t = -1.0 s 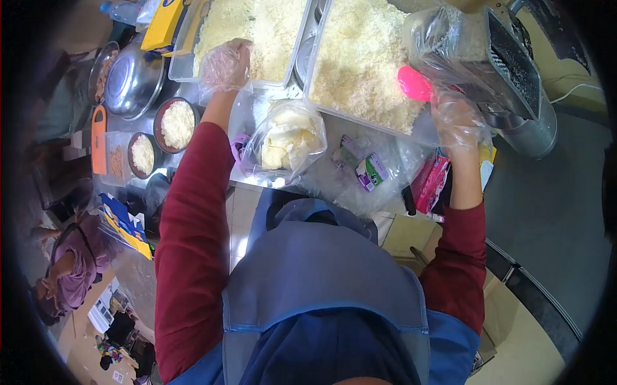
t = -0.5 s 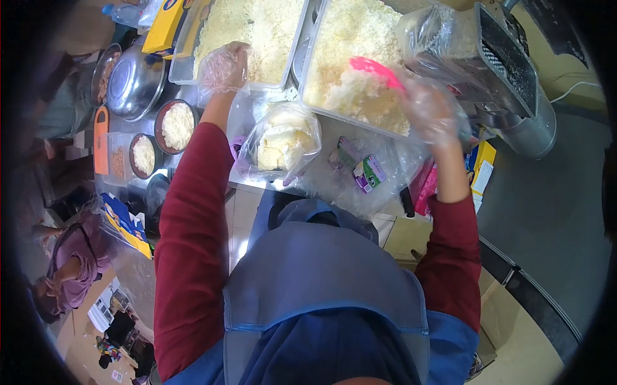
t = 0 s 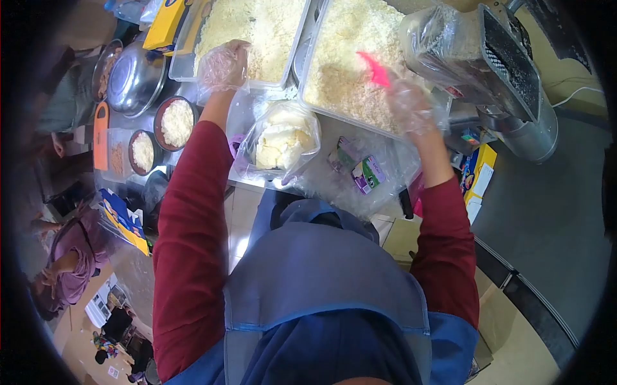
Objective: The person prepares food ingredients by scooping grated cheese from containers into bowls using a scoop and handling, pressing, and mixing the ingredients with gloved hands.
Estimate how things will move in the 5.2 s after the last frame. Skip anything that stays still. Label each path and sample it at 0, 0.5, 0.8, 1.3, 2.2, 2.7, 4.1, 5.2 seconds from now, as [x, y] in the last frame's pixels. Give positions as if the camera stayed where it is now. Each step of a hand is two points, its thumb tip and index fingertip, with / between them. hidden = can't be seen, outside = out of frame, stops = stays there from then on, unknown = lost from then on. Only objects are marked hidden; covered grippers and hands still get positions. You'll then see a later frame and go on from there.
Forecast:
pink plastic scoop: [376, 71] [354, 96] [393, 110] [367, 72] [349, 92] [366, 88] [372, 75] [419, 62]
deep clear plastic tub of grated cheese: [364, 60] [364, 60] [364, 60] [355, 53] [377, 63] [378, 64] [385, 61] [385, 61]
left hand: [246, 47]/[247, 44] [246, 48]/[247, 46] [247, 46]/[249, 45] [247, 49]/[250, 46] [333, 26]/[330, 12] [336, 9]/[328, 11] [250, 41]/[239, 28] [250, 44]/[250, 39]
right hand: [389, 89]/[386, 73] [380, 106]/[376, 94] [396, 112]/[399, 107] [389, 91]/[390, 66] [377, 102]/[372, 86] [378, 106]/[381, 92] [384, 95]/[388, 75] [416, 82]/[427, 77]

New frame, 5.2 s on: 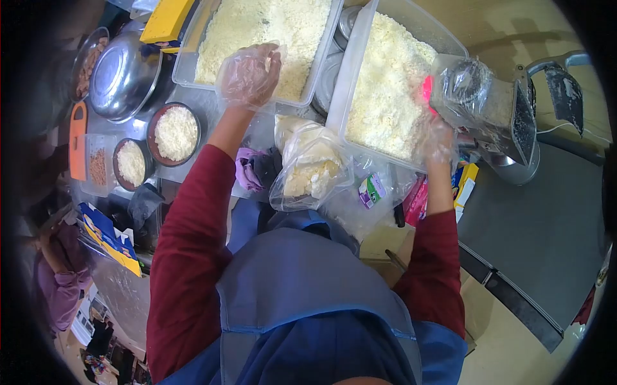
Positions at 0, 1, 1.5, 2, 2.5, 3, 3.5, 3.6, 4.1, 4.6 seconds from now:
pink plastic scoop: [428, 90] [441, 119] [434, 73] [420, 46] [441, 127] [427, 87] [420, 88] [424, 88] [373, 89] [409, 81]
right hand: [424, 110]/[432, 104] [429, 122]/[439, 119] [420, 91]/[429, 94] [419, 73]/[425, 69] [433, 139]/[438, 135] [432, 114]/[435, 102] [414, 119]/[419, 104] [428, 120]/[428, 115] [397, 118]/[402, 98] [403, 108]/[410, 93]

